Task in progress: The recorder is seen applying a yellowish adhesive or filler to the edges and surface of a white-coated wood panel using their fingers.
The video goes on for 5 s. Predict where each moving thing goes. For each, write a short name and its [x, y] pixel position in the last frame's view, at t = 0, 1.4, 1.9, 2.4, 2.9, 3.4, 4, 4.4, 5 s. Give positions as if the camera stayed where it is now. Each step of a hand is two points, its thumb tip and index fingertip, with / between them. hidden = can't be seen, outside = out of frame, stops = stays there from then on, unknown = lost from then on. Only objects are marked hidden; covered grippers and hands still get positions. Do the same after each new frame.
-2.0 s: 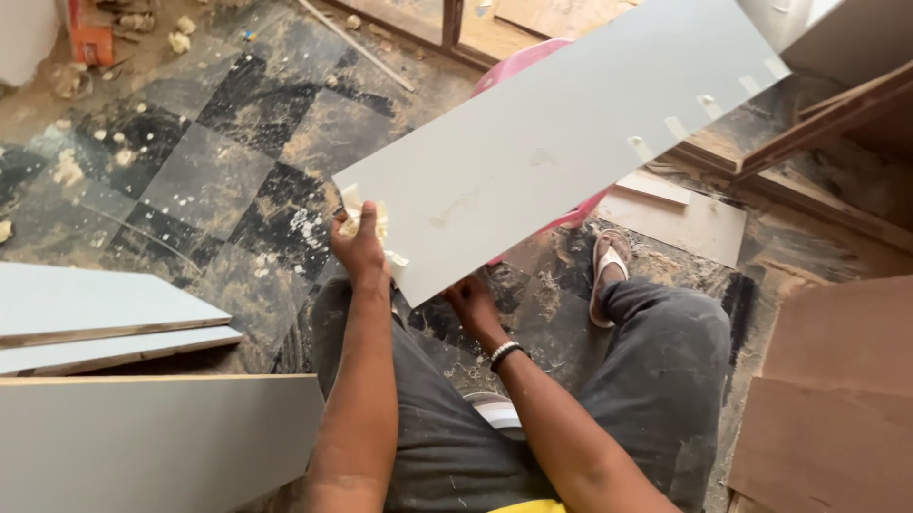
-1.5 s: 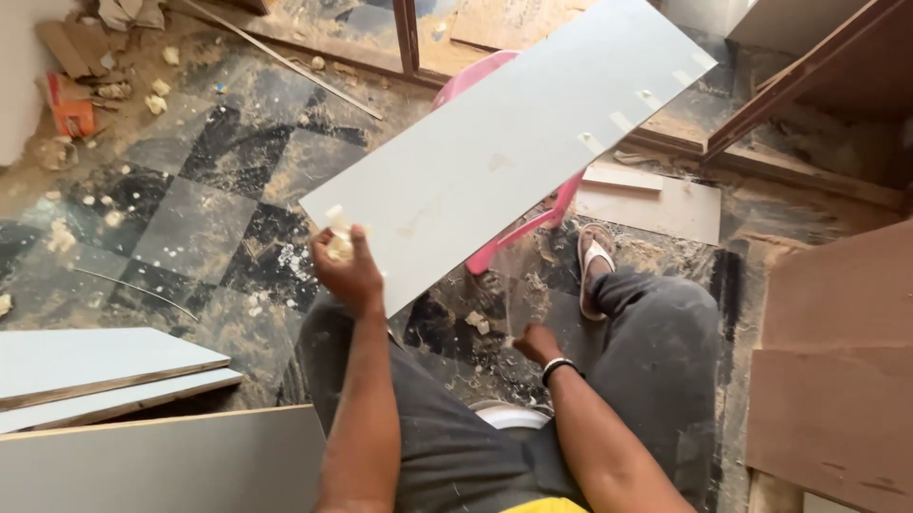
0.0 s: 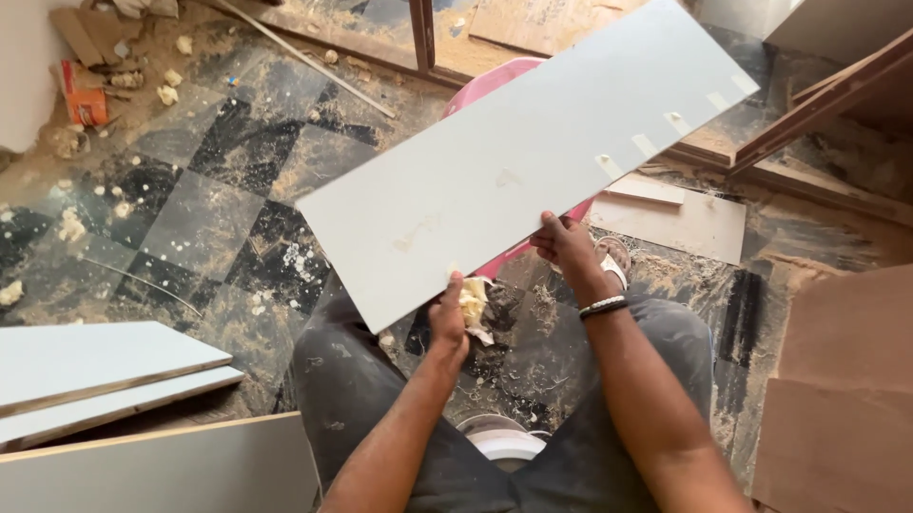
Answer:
long white laminated panel: [521, 164] [504, 172] [498, 176] [508, 181] [502, 177] stops
crumpled wad of yellowish masking tape: [472, 301] [500, 277] [499, 268] [505, 264] [505, 280] [489, 313] [508, 300] [515, 293] [512, 287]
left hand: [455, 277]/[469, 289] [497, 255]/[492, 259] [495, 247]/[495, 246] [506, 248]/[494, 246] [514, 273]/[501, 261] [491, 295]/[494, 290] [518, 283]/[517, 262] [518, 265]/[527, 267] [515, 264]/[522, 267]
right hand: [544, 214]/[537, 229] [570, 228]/[568, 233] [570, 251]/[564, 256] [557, 266]/[552, 273] [512, 312]/[512, 296] [501, 344]/[491, 300] [585, 270]/[571, 265] [544, 286]/[523, 262] [570, 284]/[545, 279]

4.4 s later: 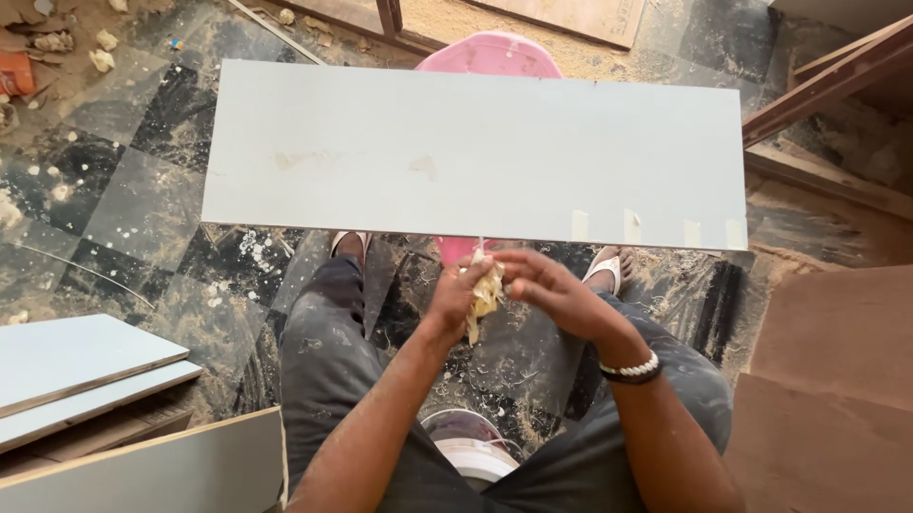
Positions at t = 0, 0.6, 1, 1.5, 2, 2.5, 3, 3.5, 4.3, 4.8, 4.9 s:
long white laminated panel: [478, 154] [478, 154] [478, 154] [478, 154] [478, 154] [478, 154] [478, 154] [478, 154] [478, 154] [456, 205] [462, 212]
crumpled wad of yellowish masking tape: [485, 289] [481, 285] [481, 293] [470, 291] [471, 286] [483, 282] [480, 267] [461, 278] [469, 276] [475, 298] [471, 299]
left hand: [488, 260]/[499, 262] [484, 261]/[492, 263] [485, 276]/[488, 282] [465, 256]/[460, 291] [466, 258]/[464, 280] [472, 265]/[472, 280] [480, 256]/[475, 255] [455, 254]/[455, 271] [464, 250]/[464, 272] [474, 266]/[475, 285] [473, 263]/[469, 288]
right hand: [511, 288]/[490, 260] [539, 285]/[513, 279] [574, 249]/[572, 250] [586, 230]/[590, 223] [583, 226]/[588, 227] [598, 229]/[597, 226] [590, 214]/[595, 212] [577, 225]/[582, 227] [565, 223]/[563, 229] [519, 293]/[517, 297] [514, 306]/[512, 311]

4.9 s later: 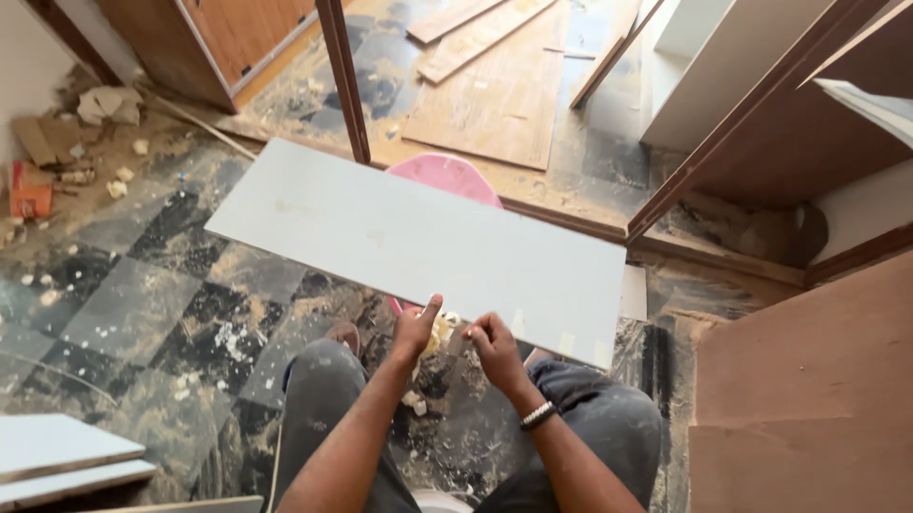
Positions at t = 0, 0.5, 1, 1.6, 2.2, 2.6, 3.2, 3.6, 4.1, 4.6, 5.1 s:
crumpled wad of yellowish masking tape: [439, 332] [439, 324] [438, 331] [434, 353] [439, 344] [451, 355] [453, 346] [454, 349] [468, 350] stops
left hand: [439, 298]/[437, 324] [436, 295]/[430, 319] [438, 301]/[431, 319] [455, 336]/[458, 338] [436, 303]/[432, 331] [454, 321]/[446, 342] [454, 314]/[445, 331] [457, 317]/[450, 331] [472, 315]/[466, 334] [475, 318]/[469, 322] [473, 320]/[466, 325]
right hand: [475, 327]/[474, 332] [470, 354]/[467, 355] [437, 402]/[446, 410] [476, 320]/[467, 336] [532, 325]/[537, 317] [497, 347]/[514, 327] [519, 325]/[529, 321] [516, 323]/[522, 329] [505, 345]/[507, 351] [472, 424]/[471, 426] [507, 337]/[489, 354]

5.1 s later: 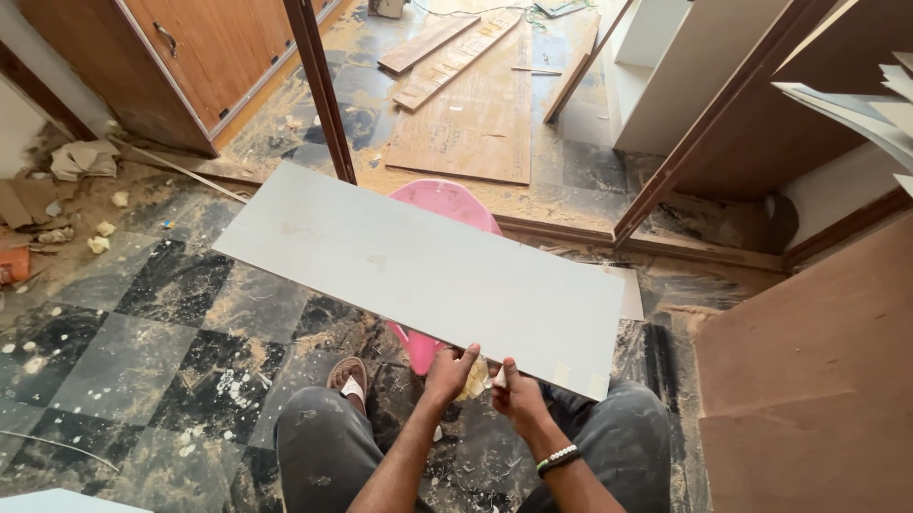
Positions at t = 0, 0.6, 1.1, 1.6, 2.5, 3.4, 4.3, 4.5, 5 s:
left hand: [475, 344]/[468, 350] [473, 344]/[467, 352] [475, 347]/[469, 358] [486, 362]/[483, 363] [478, 366]/[477, 364] [511, 372]/[491, 338] [449, 351]/[470, 348] [430, 346]/[465, 336] [409, 339]/[462, 334]
right hand: [511, 357]/[495, 377] [500, 376]/[495, 389] [509, 394]/[503, 405] [504, 402]/[508, 420] [455, 399]/[459, 387] [508, 356]/[480, 360] [463, 389]/[463, 352] [458, 380]/[462, 366] [446, 418]/[445, 383]

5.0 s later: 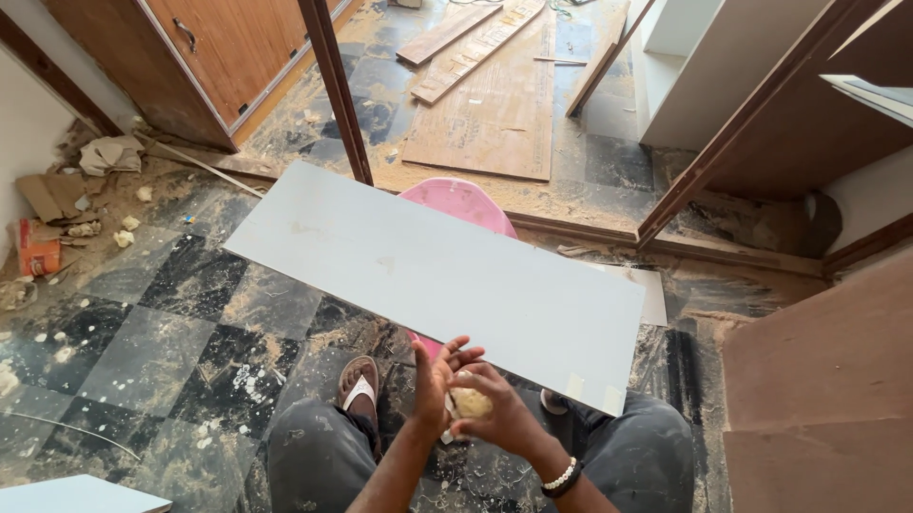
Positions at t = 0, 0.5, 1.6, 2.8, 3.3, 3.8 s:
long white laminated panel: [444, 285] [444, 285] [444, 285] [443, 252] [448, 237] [462, 250]
crumpled wad of yellowish masking tape: [469, 398] [474, 393] [462, 377] hidden hidden hidden
left hand: [409, 346]/[467, 340] [414, 344]/[467, 341] [459, 347]/[468, 348] [441, 314]/[438, 319] [471, 325]/[459, 338] [478, 346]/[462, 365]
right hand: [445, 429]/[446, 393] [457, 411]/[459, 408] [541, 345]/[531, 338] unknown

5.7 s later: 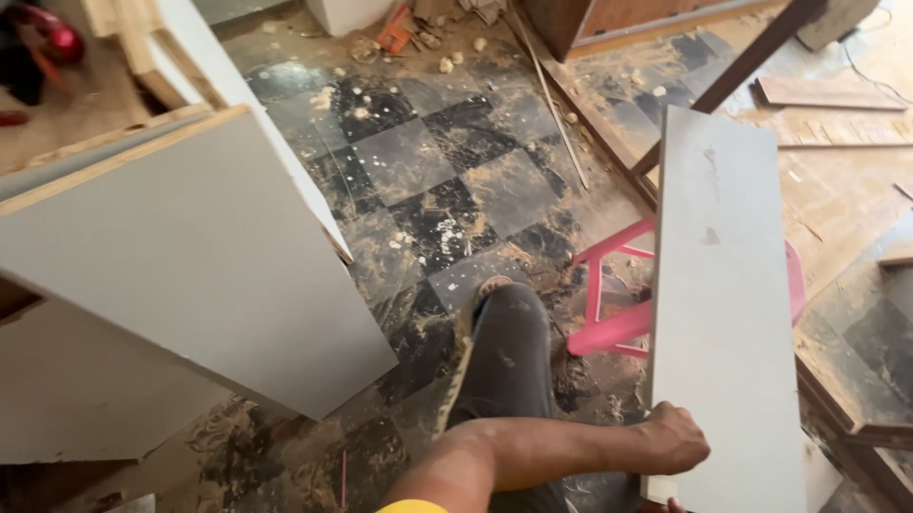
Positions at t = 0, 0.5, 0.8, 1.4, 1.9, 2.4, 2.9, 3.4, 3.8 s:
long white laminated panel: [723, 306] [726, 289] [724, 299] [721, 306] [721, 305] [729, 311] [742, 299] stops
left hand: [679, 455]/[675, 454] [691, 443]/[681, 435] [692, 442]/[685, 437] [666, 438]/[656, 429] [663, 439]/[663, 435] [656, 442]/[655, 443] [693, 452]/[649, 419] [659, 410]/[644, 398] [624, 402]/[610, 399]

